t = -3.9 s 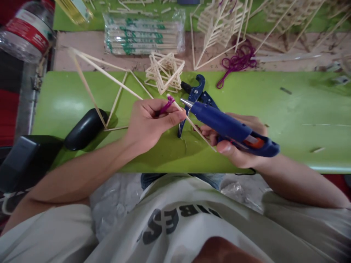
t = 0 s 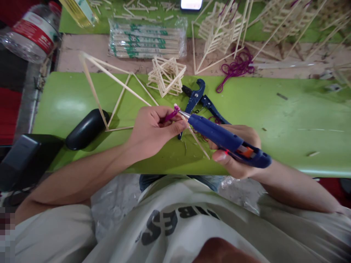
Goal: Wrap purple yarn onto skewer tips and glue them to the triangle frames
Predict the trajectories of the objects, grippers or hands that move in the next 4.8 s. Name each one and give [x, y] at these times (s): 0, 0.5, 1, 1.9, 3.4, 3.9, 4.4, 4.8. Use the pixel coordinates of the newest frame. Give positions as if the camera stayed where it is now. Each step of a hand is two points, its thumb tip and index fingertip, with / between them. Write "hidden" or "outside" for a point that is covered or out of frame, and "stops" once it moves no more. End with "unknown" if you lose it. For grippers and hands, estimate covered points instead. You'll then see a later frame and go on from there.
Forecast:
blue hot glue gun: [226, 140] [229, 135] [233, 129] [236, 105] [239, 116] [236, 126] [266, 90] [222, 110]
wooden skewer with purple yarn tip: [192, 132] [192, 132] [192, 133] [192, 144] [192, 161] [188, 171] [190, 152] [191, 132]
left hand: [196, 127]/[184, 126] [198, 129]/[184, 126] [197, 127]/[184, 127] [192, 132]/[182, 130] [189, 136]/[173, 140] [191, 143]/[177, 144] [192, 141]/[180, 143] [190, 127]/[186, 132]

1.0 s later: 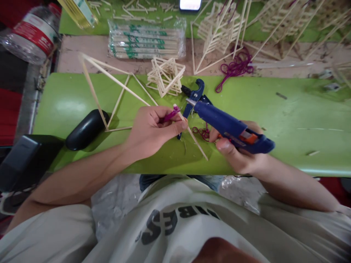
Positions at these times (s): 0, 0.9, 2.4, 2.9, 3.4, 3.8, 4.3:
blue hot glue gun: [231, 129] [234, 104] [238, 116] [235, 125] [264, 90] [221, 110] [216, 112]
wooden skewer with purple yarn tip: [191, 133] [191, 144] [191, 161] [187, 171] [190, 152] [190, 132] [191, 129]
left hand: [196, 127]/[183, 127] [191, 132]/[182, 130] [188, 136]/[172, 140] [190, 143]/[176, 144] [191, 141]/[179, 143] [189, 127]/[185, 132] [187, 125]/[184, 125]
right hand: [208, 146]/[213, 143] [256, 100]/[225, 122] [233, 139]/[225, 123] [219, 148]/[218, 122] [223, 114]/[233, 104] [197, 144]/[205, 129] [196, 143]/[204, 132]

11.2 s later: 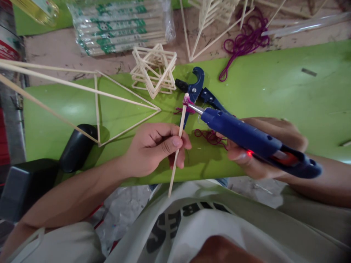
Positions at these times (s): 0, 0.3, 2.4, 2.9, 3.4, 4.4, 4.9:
blue hot glue gun: [254, 142] [256, 142] hidden hidden [261, 148] [266, 152] [265, 153]
left hand: [190, 139]/[188, 149] [190, 139]/[188, 150] [189, 145]/[189, 154] [191, 147]/[190, 154] [189, 146]/[190, 153] [195, 149]/[185, 149] [192, 151]/[188, 152]

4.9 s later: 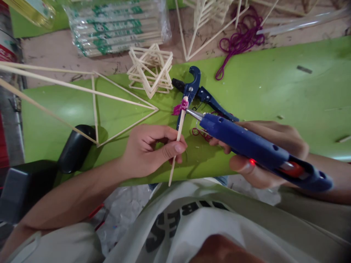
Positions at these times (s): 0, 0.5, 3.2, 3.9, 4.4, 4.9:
right hand: [223, 169]/[239, 159] [223, 170]/[237, 158] [226, 178]/[224, 153] unknown

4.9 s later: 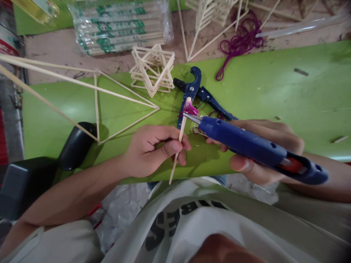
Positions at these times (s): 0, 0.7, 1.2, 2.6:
blue hot glue gun: [255, 148] [256, 150] [253, 143] [274, 127]
wooden skewer with purple yarn tip: [180, 140] [178, 135] [177, 135] [174, 133]
left hand: [189, 144]/[189, 150] [185, 142]/[187, 145] [186, 147]/[182, 144] [186, 134]/[185, 138]

